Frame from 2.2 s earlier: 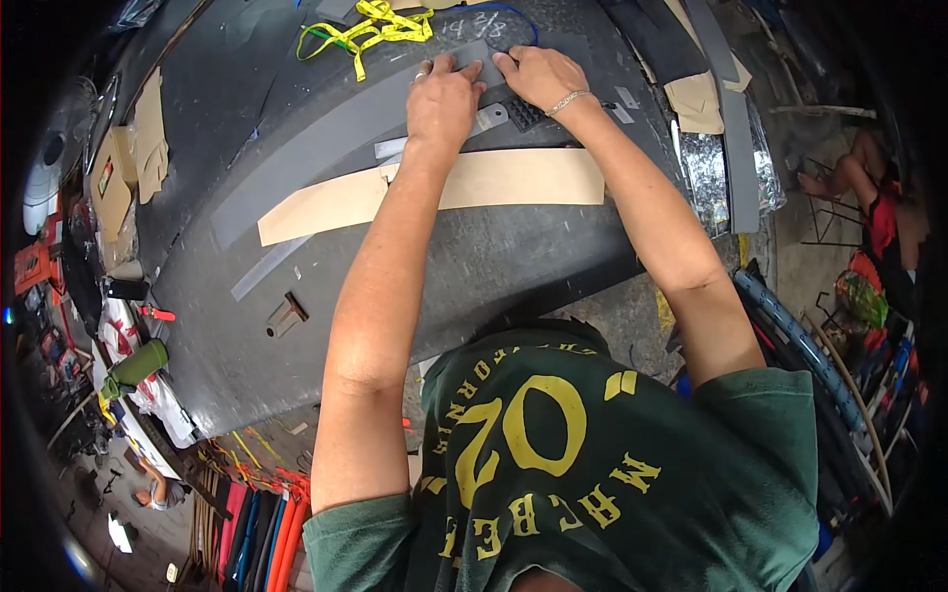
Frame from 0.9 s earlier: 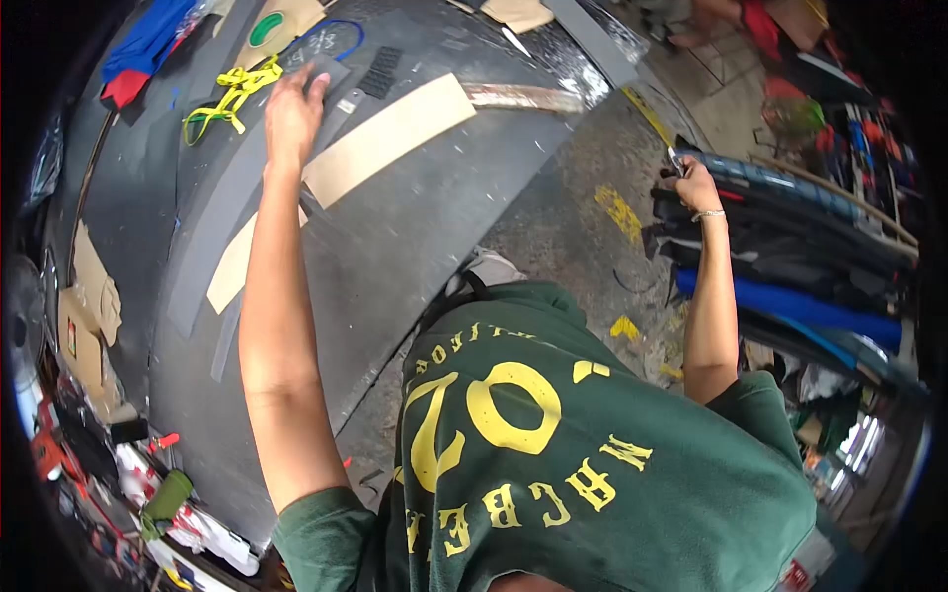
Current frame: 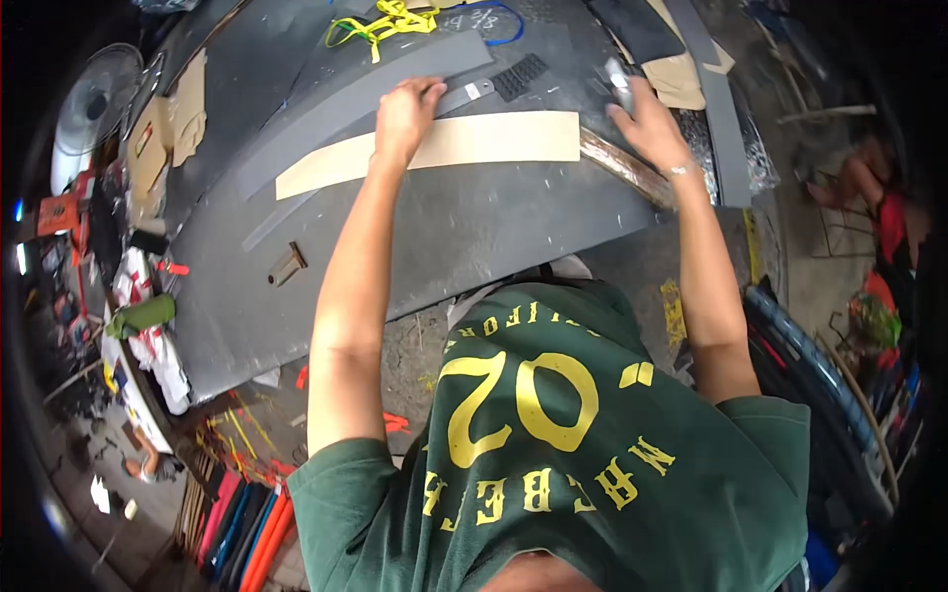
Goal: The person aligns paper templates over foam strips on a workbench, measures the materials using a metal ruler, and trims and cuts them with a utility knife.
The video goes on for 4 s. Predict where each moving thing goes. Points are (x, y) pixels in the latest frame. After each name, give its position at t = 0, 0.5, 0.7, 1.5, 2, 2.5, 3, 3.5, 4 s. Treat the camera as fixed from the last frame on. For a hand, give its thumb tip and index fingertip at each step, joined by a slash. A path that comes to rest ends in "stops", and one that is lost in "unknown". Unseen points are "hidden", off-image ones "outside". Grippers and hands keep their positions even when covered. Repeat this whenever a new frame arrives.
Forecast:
gray foam strip: (353, 101) (368, 88) (368, 89) (361, 92) (358, 90) (350, 94) (351, 103) (331, 107) (325, 132)
gray utility knife: (619, 83) (573, 48) (588, 66) stops
long tape-wrapped metal bar: (625, 166) (625, 166) (625, 166) (571, 95) (604, 156) stops
left hand: (441, 86)/(435, 81) (470, 69)/(457, 66) (467, 68)/(455, 66) (460, 63)/(452, 61) (457, 59)/(442, 60) (419, 58)/(445, 67) (288, 143)/(298, 143) (216, 184)/(207, 194) (207, 202)/(192, 211)
right hand: (615, 108)/(625, 83) (569, 58)/(576, 32) (564, 103)/(572, 70) (567, 101)/(565, 70) (478, 35)/(483, 51) (460, 30)/(463, 28) (468, 50)/(480, 45) (459, 31)/(467, 24) (453, 52)/(463, 46)

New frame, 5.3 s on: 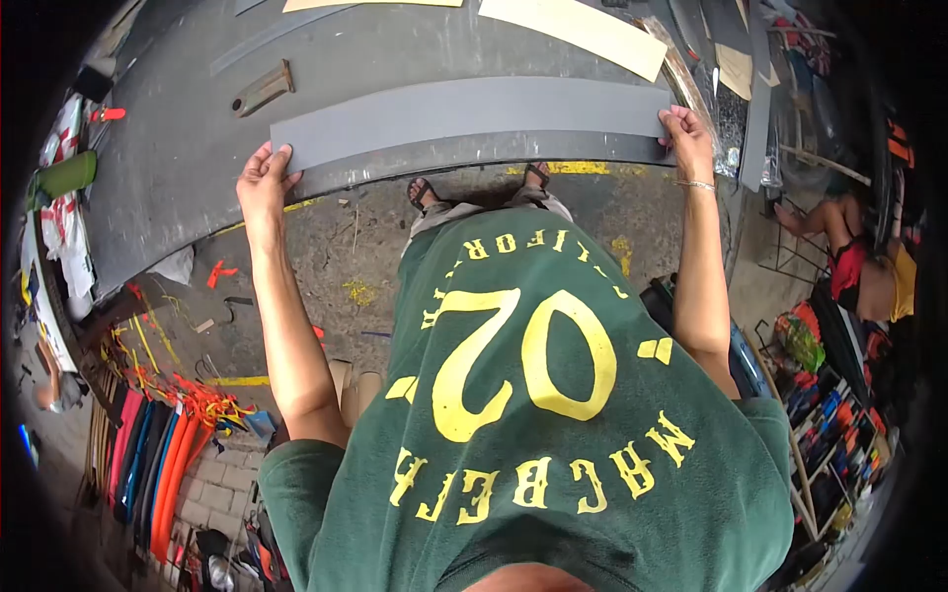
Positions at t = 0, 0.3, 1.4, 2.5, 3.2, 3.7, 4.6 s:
tan notched paper template: (518, 9) (518, 9) (518, 9) (518, 9) (518, 9) (518, 9) outside
left hand: (283, 146)/(273, 143) (275, 144)/(268, 139) (270, 147)/(257, 144) (395, 135)/(405, 108) (415, 131)/(413, 102) (427, 127)/(433, 94) (437, 33)/outside
right hand: (660, 111)/(663, 108) (649, 103)/(653, 102) (645, 107)/(652, 101) (532, 133)/(507, 93) (462, 92)/(457, 65) (441, 78)/(426, 57) outside

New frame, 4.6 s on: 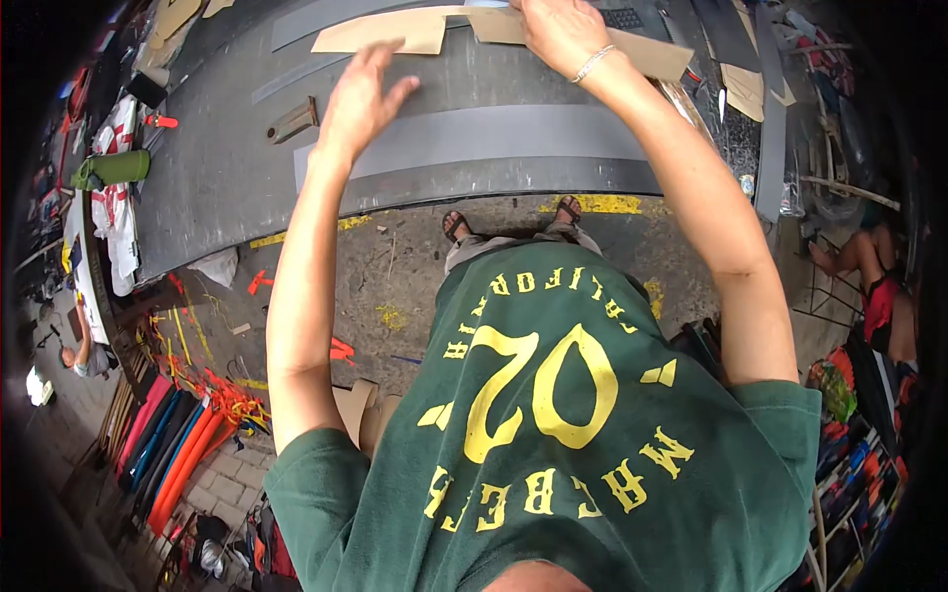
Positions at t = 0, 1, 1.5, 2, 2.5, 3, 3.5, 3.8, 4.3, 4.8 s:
tan notched paper template: (501, 25) (437, 133) (469, 130) (510, 124) (520, 127) (520, 127) (512, 127) (481, 127) (458, 135) (480, 126)
left hand: (416, 78)/(403, 44) (363, 129)/(381, 109) (446, 178)/(447, 130) (442, 175)/(443, 124) (438, 171)/(440, 121) (437, 172)/(439, 124) (437, 170)/(438, 124) (437, 169)/(437, 123) (432, 171)/(428, 126) (433, 148)/(436, 122)
right hand: (529, 20)/(528, 12) (538, 114)/(537, 107) (610, 130)/(615, 115) (638, 133)/(642, 134) (640, 136)/(648, 142) (639, 139)/(649, 148) (640, 137)/(651, 149) (642, 134)/(649, 149) (647, 134)/(657, 149) (648, 140)/(657, 150)

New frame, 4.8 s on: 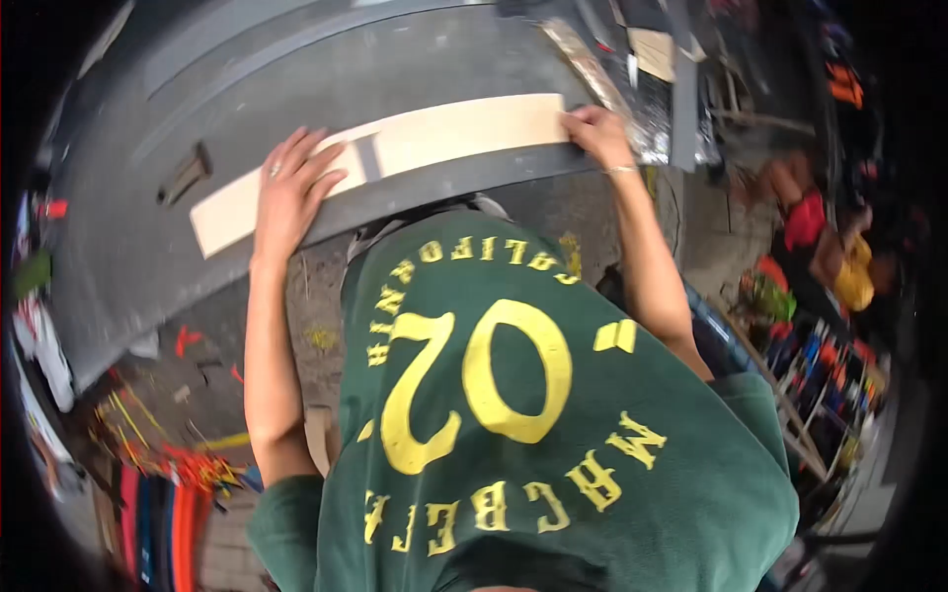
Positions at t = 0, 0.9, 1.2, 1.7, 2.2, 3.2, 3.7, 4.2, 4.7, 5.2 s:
tan notched paper template: (393, 145) (406, 142) (383, 148) (407, 139) (395, 144) (404, 143) (400, 144) (381, 148) (370, 152) (373, 153)
left hand: (339, 176)/(337, 146) (338, 176)/(335, 146) (332, 178)/(330, 146) (324, 185)/(320, 161) (326, 178)/(324, 156) (199, 225)/(176, 222) (199, 225)/(176, 222) (198, 211)/(171, 208) (327, 201)/(317, 161) (328, 177)/(316, 151)
right hand: (560, 118)/(569, 126) (557, 120)/(564, 125) (560, 118)/(563, 121) (565, 109)/(571, 112) (563, 115)/(568, 116) (568, 117)/(571, 112) (563, 116)/(568, 111) (548, 115)/(554, 111) stops

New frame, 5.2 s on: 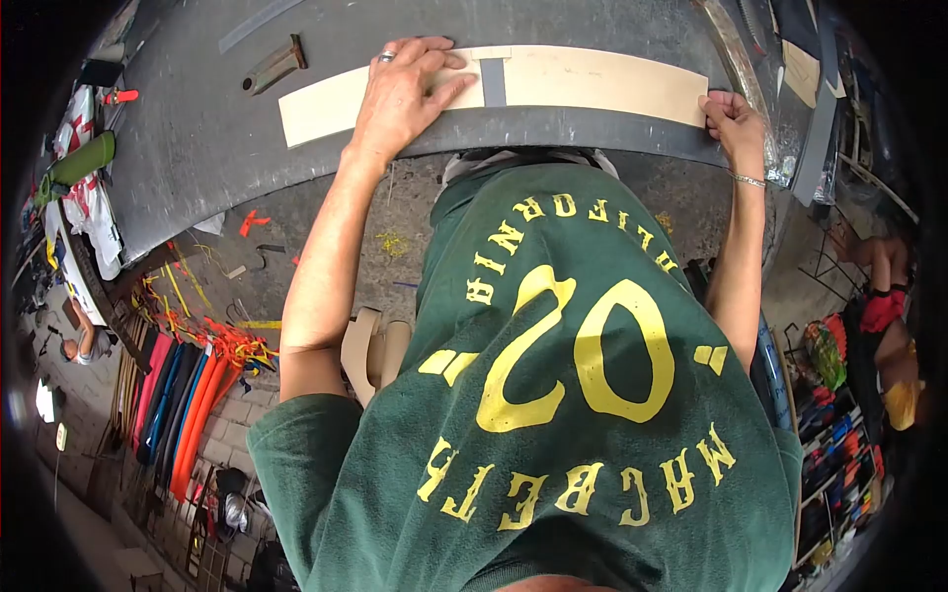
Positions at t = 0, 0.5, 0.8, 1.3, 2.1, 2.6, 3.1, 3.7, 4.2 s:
left hand: (466, 89)/(457, 59) (463, 64)/(456, 42) (460, 64)/(462, 45) (458, 83)/(471, 64) (452, 107)/(467, 73) (458, 109)/(464, 75) (445, 110)/(464, 73) (443, 108)/(464, 73) (458, 104)/(466, 75)
right hand: (699, 96)/(705, 97) (700, 97)/(706, 98) (699, 97)/(706, 97) (700, 97)/(706, 97) (699, 97)/(705, 96) (700, 97)/(707, 97) (561, 102)/(546, 67) (559, 100)/(538, 70) (535, 117)/(505, 72)

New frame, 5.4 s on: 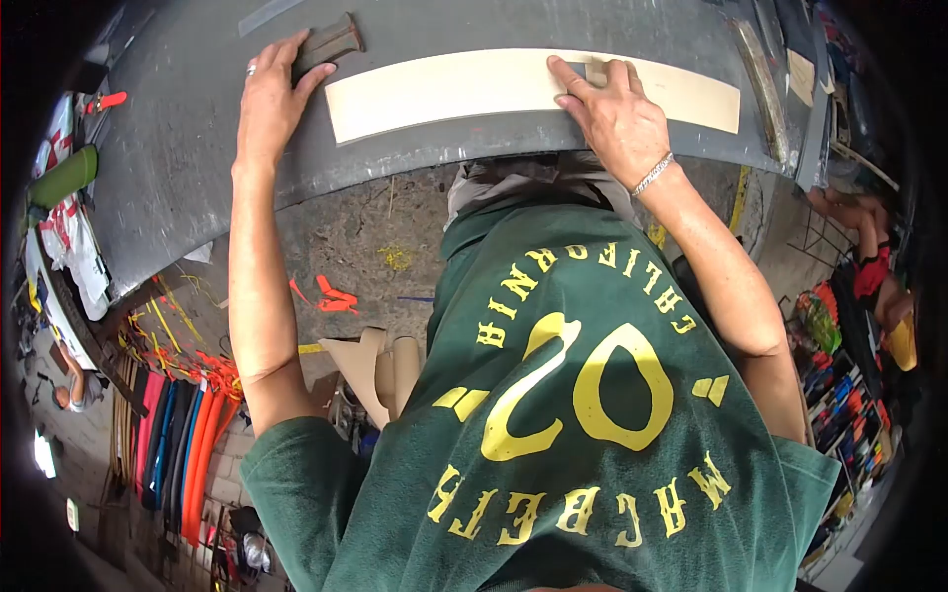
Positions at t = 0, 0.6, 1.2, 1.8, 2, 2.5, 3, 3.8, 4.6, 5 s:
tan notched paper template: (526, 80) (540, 82) (519, 84) (573, 85) (582, 83) (521, 83) (528, 80) (522, 79) (533, 83) (521, 86)
gray utility knife: hidden hidden hidden hidden hidden (808, 59) (808, 59) (808, 59) (808, 59) (765, 10)
long tape-wrapped metal bar: (761, 89) (761, 89) (761, 89) (761, 89) (761, 89) (761, 89) (761, 89) (759, 124) (724, 127) (724, 127)
small rusty metal weight: (327, 44) (487, 69) (406, 95) (393, 102) stops
left hand: (332, 62)/(306, 31) (479, 92)/(460, 48) (423, 123)/(400, 72) (583, 90)/(601, 58) (590, 96)/(602, 72) (664, 119)/(665, 93) (657, 120)/(660, 96) (652, 113)/(661, 94) (666, 115)/(672, 95) (528, 231)/(517, 225)
right hand: (566, 100)/(555, 63) (577, 102)/(564, 64) (570, 103)/(558, 63) (610, 110)/(621, 73) (665, 123)/(675, 86) (704, 127)/(704, 97) (716, 123)/(718, 91) (751, 140)/(753, 107) (748, 87)/(743, 58) (734, 17)/outside

